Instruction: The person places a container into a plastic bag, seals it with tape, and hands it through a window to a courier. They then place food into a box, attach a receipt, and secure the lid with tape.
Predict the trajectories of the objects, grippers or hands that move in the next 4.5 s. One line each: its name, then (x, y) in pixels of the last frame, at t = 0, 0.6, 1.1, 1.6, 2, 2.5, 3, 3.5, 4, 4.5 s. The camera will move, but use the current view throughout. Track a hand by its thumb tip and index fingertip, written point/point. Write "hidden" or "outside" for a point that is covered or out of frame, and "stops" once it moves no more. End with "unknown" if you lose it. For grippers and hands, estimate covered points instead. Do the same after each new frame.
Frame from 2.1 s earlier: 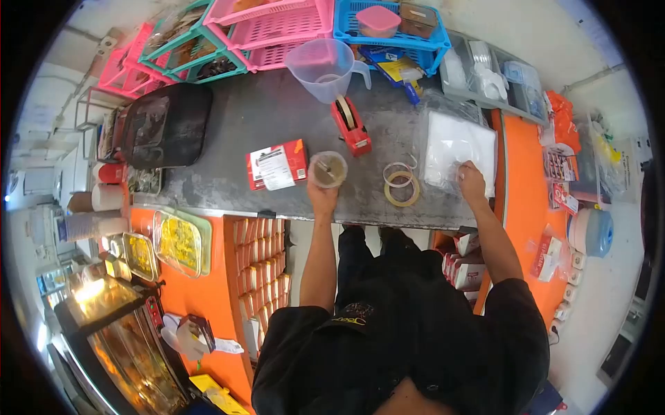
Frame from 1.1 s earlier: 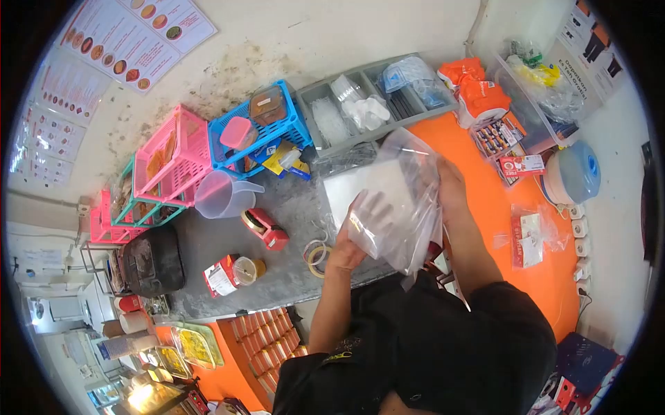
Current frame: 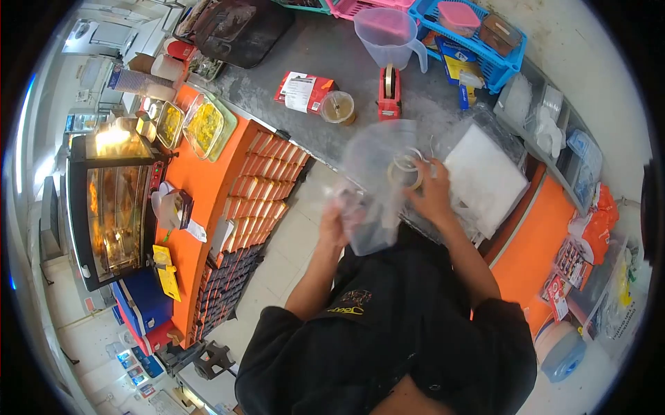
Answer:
clear plastic bag: (372, 187) (300, 199) (332, 170) (333, 176) (379, 223) (522, 275) (584, 302) (389, 337) (364, 356) (318, 382)
yellowish tape roll: (404, 174) (404, 174) (404, 174) (406, 166) (429, 214) (580, 271) (583, 332) hidden hidden hidden
thin white tape core: (408, 162) (433, 144) (435, 233) (393, 273) (382, 301) (407, 314) (353, 317) (322, 311) (296, 306) (284, 335)
left hand: (333, 207)/(343, 188) (312, 201)/(306, 190) (329, 196)/(328, 187) (390, 190)/(389, 170) (410, 226)/(412, 212) (574, 281)/(566, 278) (574, 337)/(566, 331) (393, 323)/(394, 323) (356, 350)/(358, 352) (313, 382)/(314, 381)
right hand: (409, 186)/(420, 163) (415, 148)/(423, 138) (450, 241)/(435, 232) (390, 295)/(408, 265) (402, 312)/(384, 308) (415, 319)/(416, 315) (359, 324)/(363, 320) (330, 277)/(329, 266) (296, 318)/(296, 308) (280, 343)/(280, 340)

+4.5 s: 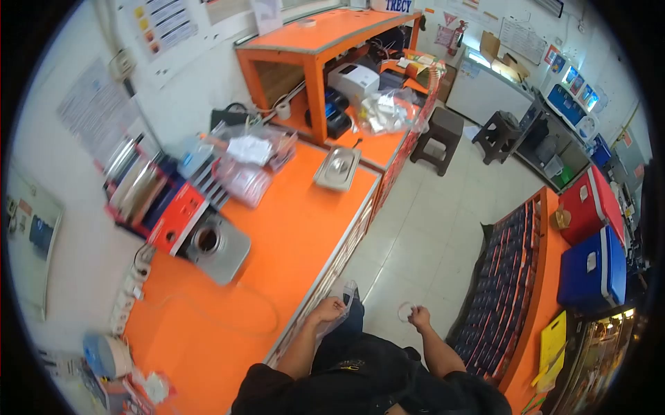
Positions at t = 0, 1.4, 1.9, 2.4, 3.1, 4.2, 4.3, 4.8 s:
clear plastic bag: (335, 309) (413, 300) (430, 333) (455, 373) outside outside outside outside
clear bag of scraps: (388, 111) (408, 82) (357, 138) (307, 236) hidden hidden hidden hidden
left hand: (342, 306)/(342, 304) (435, 306)/(434, 307) (430, 336)/(430, 340) (444, 373)/(447, 370) outside outside outside outside
right hand: (411, 307)/(411, 310) (394, 72)/(392, 51) (329, 96)/(314, 60) (264, 225)/(255, 229) outside outside outside outside

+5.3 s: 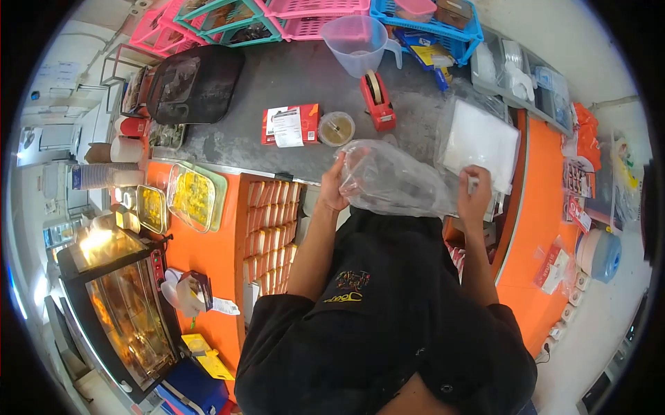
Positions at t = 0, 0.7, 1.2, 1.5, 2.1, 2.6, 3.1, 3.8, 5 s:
sealed plastic cup of brown drink: (337, 129) (337, 129) (337, 129) (337, 129) (337, 129) (337, 129) (337, 129) (337, 129) (392, 156)
red food box with receipt: (290, 124) (290, 124) (290, 124) (290, 124) (287, 126) (328, 101) (410, 168) (410, 182) (416, 175)
clear plastic bag: (395, 182) (384, 163) (401, 171) (401, 159) (344, 165) (386, 170) (396, 168) (403, 174) (399, 173)
left hand: (337, 153)/(363, 150) (400, 180)/(400, 173) (377, 167)/(372, 157) (388, 165)/(385, 157) (366, 186)/(365, 166) (357, 185)/(338, 170) (362, 166)/(355, 166) (372, 153)/(368, 156) (368, 142)/(367, 154)
right hand: (467, 172)/(469, 167) (403, 195)/(411, 170) (423, 190)/(428, 157) (419, 187)/(424, 152) (286, 143)/(276, 116) (321, 138)/(330, 89) (404, 188)/(409, 161) (406, 203)/(405, 173) (385, 168)/(390, 128)

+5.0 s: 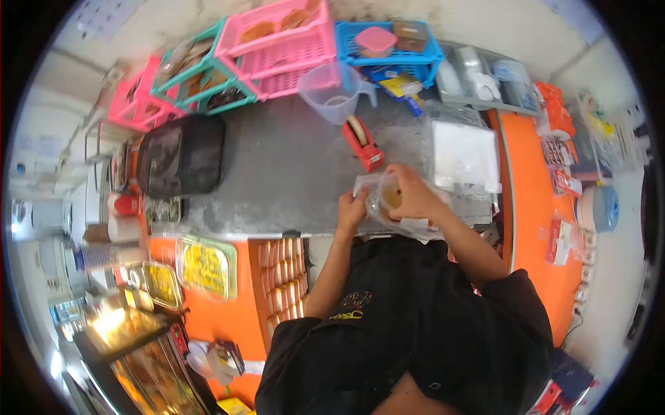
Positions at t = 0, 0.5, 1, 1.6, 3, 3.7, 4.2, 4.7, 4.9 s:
sealed plastic cup of brown drink: (392, 194) (366, 192) (373, 194) stops
clear plastic bag: (400, 207) (429, 194) (436, 181) (442, 171) (457, 182) (438, 172) (442, 179) (425, 185) (422, 184)
wrapped black straw: hidden hidden hidden (496, 81) (472, 133) (416, 190) (416, 190) (416, 190) hidden
wrapped black straw: hidden hidden hidden hidden hidden hidden (515, 91) (457, 174) (410, 180)
left hand: (366, 186)/(367, 197) (379, 175)/(372, 175) (382, 180)/(372, 180) (397, 171)/(384, 168) (453, 164)/(448, 151) (391, 189)/(382, 178) (403, 178)/(393, 176) (379, 162)/(377, 163) (382, 166)/(378, 162)
right hand: (389, 208)/(385, 170) (370, 196)/(368, 181) (503, 90)/(501, 90) (502, 88)/(502, 92) (486, 149)/(484, 141) (508, 91)/(507, 95) (514, 97)/(516, 103) (480, 173)/(476, 174) (426, 190)/(425, 190)

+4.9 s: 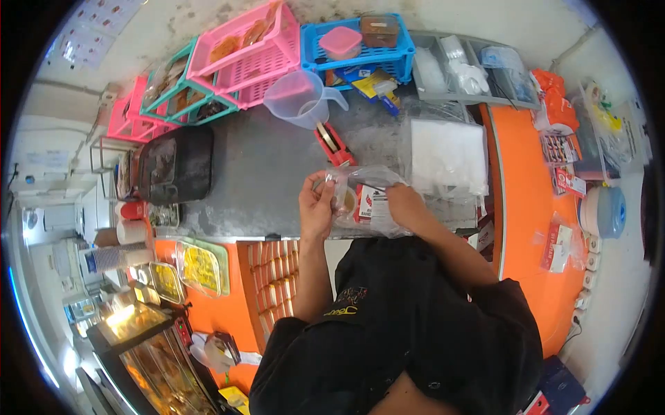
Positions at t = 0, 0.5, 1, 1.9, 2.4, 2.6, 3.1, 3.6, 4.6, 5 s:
clear plastic bag: (369, 199) (383, 197) (389, 190) (430, 171) (386, 199) (382, 198) (375, 200) (375, 194) (376, 193) (367, 203)
thin clear plastic glove: hidden hidden (498, 72) (490, 40) (377, 198) (381, 201) (383, 207) hidden hidden hidden
left hand: (331, 180)/(330, 175) (344, 191)/(341, 182) (446, 97)/(446, 85) (455, 18)/(463, 24) (367, 175)/(365, 155) (370, 169)/(366, 155) (379, 169)/(373, 153) (404, 189)/(399, 180) (377, 209)/(380, 192) (324, 220)/(320, 204)
right hand: (392, 198)/(392, 198) (397, 182)/(398, 179) (412, 211)/(406, 206) (494, 157)/(503, 139) (394, 194)/(391, 191) (388, 178)/(388, 177) (406, 185)/(405, 180) (401, 183)/(402, 181) (382, 192)/(382, 192) (389, 202)/(394, 184)

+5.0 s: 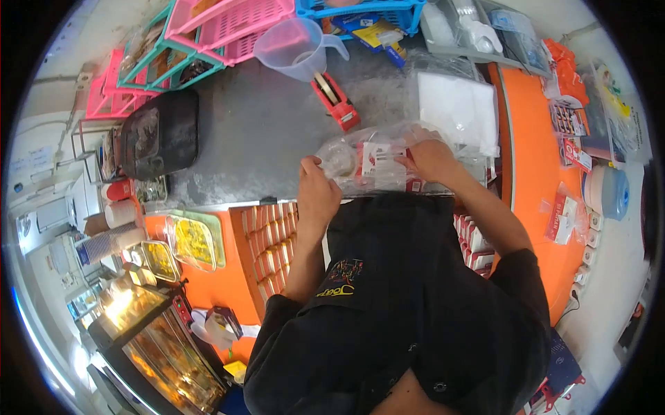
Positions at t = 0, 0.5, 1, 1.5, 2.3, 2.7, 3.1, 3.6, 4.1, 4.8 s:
sealed plastic cup of brown drink: (339, 160) (340, 165) (340, 165) (343, 172) (345, 169) (367, 186) (385, 176) (420, 162) (414, 157) (418, 168)
red food box with receipt: (387, 166) (388, 166) (387, 163) (383, 163) (396, 160) (381, 140) (369, 146) (399, 102) (368, 126) (374, 160)
clear plastic bag: (376, 159) (360, 166) (368, 162) (363, 163) (376, 171) (378, 167) (395, 163) (404, 131) (392, 130) (399, 157)
left hand: (327, 179)/(323, 161) (308, 184)/(309, 172) (310, 162)/(303, 141) (353, 177)/(347, 150) (389, 185)/(396, 170) (342, 195)/(354, 125) (374, 162)/(392, 129) (418, 194)/(411, 174) (402, 144)/(400, 141) (403, 160)/(405, 165)
right hand: (400, 158)/(405, 139) (435, 189)/(430, 183) (458, 155)/(445, 145) (380, 164)/(389, 129) (364, 193)/(361, 176) (373, 184)/(366, 175) (388, 167)/(375, 156) (399, 142)/(390, 123) (408, 117)/(404, 98) (436, 25)/(438, 23)

